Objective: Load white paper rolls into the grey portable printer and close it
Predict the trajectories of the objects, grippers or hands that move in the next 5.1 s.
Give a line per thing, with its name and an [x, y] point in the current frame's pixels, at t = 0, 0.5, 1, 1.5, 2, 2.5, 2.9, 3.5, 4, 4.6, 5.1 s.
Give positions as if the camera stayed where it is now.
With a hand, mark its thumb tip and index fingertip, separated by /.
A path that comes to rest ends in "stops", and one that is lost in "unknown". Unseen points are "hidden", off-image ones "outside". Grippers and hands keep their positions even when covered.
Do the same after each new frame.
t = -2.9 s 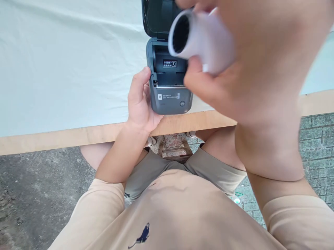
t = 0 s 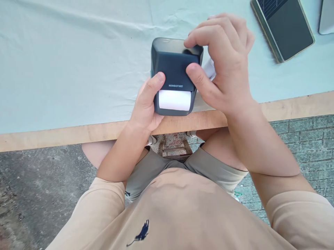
grey portable printer: [176, 75] [179, 74] [178, 73] [172, 73] [168, 71] [172, 68] [172, 68] [173, 69] [168, 75] [164, 76] [170, 70]
white paper roll with wide black core: [175, 100] [178, 98] [175, 98] [174, 71] [173, 71] [287, 7] [251, 48] [248, 47] stops
white paper roll with narrow core: [210, 68] [210, 68] [210, 68] [210, 68] [210, 68] [210, 68] [210, 68] [212, 62] [179, 57] [172, 64] [171, 68]
left hand: [159, 55]/[181, 65] [151, 65]/[180, 61] [154, 63]/[175, 65] [148, 64]/[169, 60] [149, 64]/[170, 61] [148, 59]/[172, 58] [149, 57]/[173, 55] [148, 59]/[173, 57] [149, 64]/[171, 61] stops
right hand: [188, 67]/[185, 51] [189, 76]/[185, 55] [182, 88]/[179, 46] [193, 53]/[183, 49] [190, 68]/[174, 54] [279, 29]/[266, 12] [260, 55]/[269, 26] [222, 62]/[216, 50] [203, 58]/[169, 32] [184, 66]/[171, 53] [187, 81]/[178, 89]

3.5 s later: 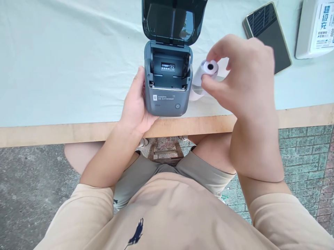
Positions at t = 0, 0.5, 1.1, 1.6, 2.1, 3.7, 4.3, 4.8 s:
grey portable printer: [168, 75] [164, 80] [160, 82] [166, 76] [167, 75] [174, 79] stops
white paper roll with narrow core: [206, 73] [175, 66] [168, 72] [167, 76] [168, 75] [174, 82] [172, 104] [173, 103]
left hand: [144, 63]/[169, 64] [145, 68]/[167, 68] [145, 68]/[167, 68] [144, 67]/[166, 70] [157, 80]/[164, 78] [171, 98]/[169, 79] [166, 87]/[167, 77] [145, 69]/[172, 69]
right hand: [215, 74]/[210, 62] [197, 69]/[166, 41] [179, 74]/[168, 61] [182, 88]/[172, 96] [168, 99]/[164, 100] unknown

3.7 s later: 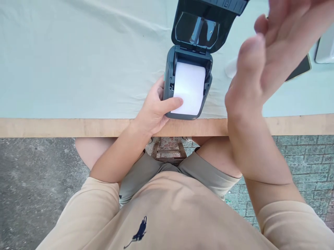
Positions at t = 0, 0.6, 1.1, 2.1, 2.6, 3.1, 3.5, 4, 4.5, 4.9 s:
grey portable printer: [188, 78] [187, 81] [186, 80] [185, 75] [185, 77] [182, 74] [183, 75] [183, 74] [184, 75] [180, 79]
white paper roll with wide black core: [232, 69] [232, 69] [232, 69] [232, 69] [232, 69] [232, 69] [232, 69] [255, 68] [227, 138] [202, 88]
white paper roll with narrow core: [190, 82] [188, 103] [187, 103] [188, 73] [195, 77] outside [292, 46] [277, 57] stops
left hand: [184, 98]/[183, 79] [180, 86]/[182, 76] [160, 68]/[188, 69] [158, 66]/[181, 63] [160, 67]/[180, 67] [158, 65]/[182, 63] [157, 63]/[182, 65] [158, 62]/[181, 63] [158, 65]/[183, 66] [164, 66]/[184, 71]

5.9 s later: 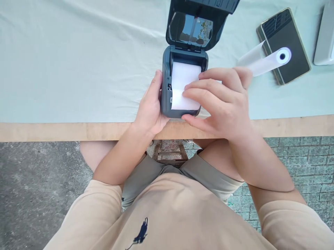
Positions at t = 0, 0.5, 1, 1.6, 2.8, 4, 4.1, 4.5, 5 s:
grey portable printer: [184, 79] [189, 82] [190, 84] [189, 85] [186, 84] [184, 78] [185, 78] stops
white paper roll with wide black core: [186, 81] [192, 84] [189, 105] [187, 107] [191, 87] [225, 72] stops
white paper roll with narrow core: [271, 62] [271, 62] [271, 62] [271, 62] [271, 62] [273, 59] [276, 58] [275, 57] [239, 74]
left hand: [159, 68]/[186, 67] [186, 101]/[185, 83] [187, 99]/[183, 81] [163, 69]/[188, 71] [167, 72]/[184, 74] [160, 66]/[185, 68] [160, 66]/[184, 68] [161, 66]/[185, 68] [162, 69]/[186, 67]
right hand: [183, 114]/[185, 97] [250, 64]/[247, 31] [196, 82]/[198, 56] [199, 88]/[196, 50] [196, 89]/[193, 80] [288, 51]/[303, 46] [271, 63]/[295, 51] [276, 69]/[293, 52] [228, 86]/[228, 56]

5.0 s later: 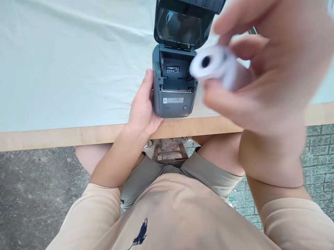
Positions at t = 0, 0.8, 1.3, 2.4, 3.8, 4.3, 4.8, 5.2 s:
white paper roll with narrow core: [219, 67] [177, 76] [177, 75] [180, 83] [174, 105] [179, 83] [183, 88] [223, 57]
left hand: [149, 69]/[173, 65] [148, 68]/[173, 67] [149, 68]/[172, 66] [176, 98]/[173, 81] [147, 69]/[170, 66] [150, 70]/[170, 70] [156, 71]/[174, 77] [150, 68]/[172, 69]
right hand: [213, 80]/[208, 51] [199, 95]/[178, 81] [194, 81]/[187, 75] [216, 56]/[223, 9] [183, 98]/[177, 65] [213, 50]/[204, 60] [191, 82]/[183, 74] [223, 75]/[217, 40]

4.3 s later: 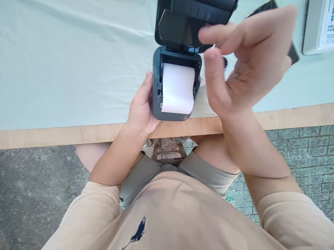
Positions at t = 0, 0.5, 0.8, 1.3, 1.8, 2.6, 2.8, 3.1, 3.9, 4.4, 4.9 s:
grey portable printer: [176, 81] [174, 84] [176, 79] [175, 78] [174, 77] [175, 78] [174, 79] [165, 87] [177, 79] [175, 79] [181, 82]
white paper roll with wide black core: [223, 64] [223, 64] [223, 64] [223, 64] [216, 66] hidden hidden hidden [171, 74] [174, 76] [182, 86]
white paper roll with narrow core: [178, 83] [182, 88] [221, 58] [253, 50] [248, 55] stops
left hand: [150, 70]/[170, 70] [156, 71]/[174, 77] [150, 68]/[172, 69] [148, 65]/[171, 65] [148, 65]/[171, 65] [149, 66]/[173, 67] [151, 67]/[172, 74] [159, 77]/[166, 82] [150, 66]/[174, 67] [147, 65]/[173, 70] [177, 97]/[175, 82]
right hand: [211, 52]/[203, 61] [191, 82]/[183, 74] [221, 76]/[215, 42] [243, 63]/[252, 48] [223, 72]/[223, 66] [239, 63]/[232, 67] [202, 75]/[216, 85] [174, 74]/[167, 81] [206, 85]/[184, 74] [193, 93]/[188, 95] unknown

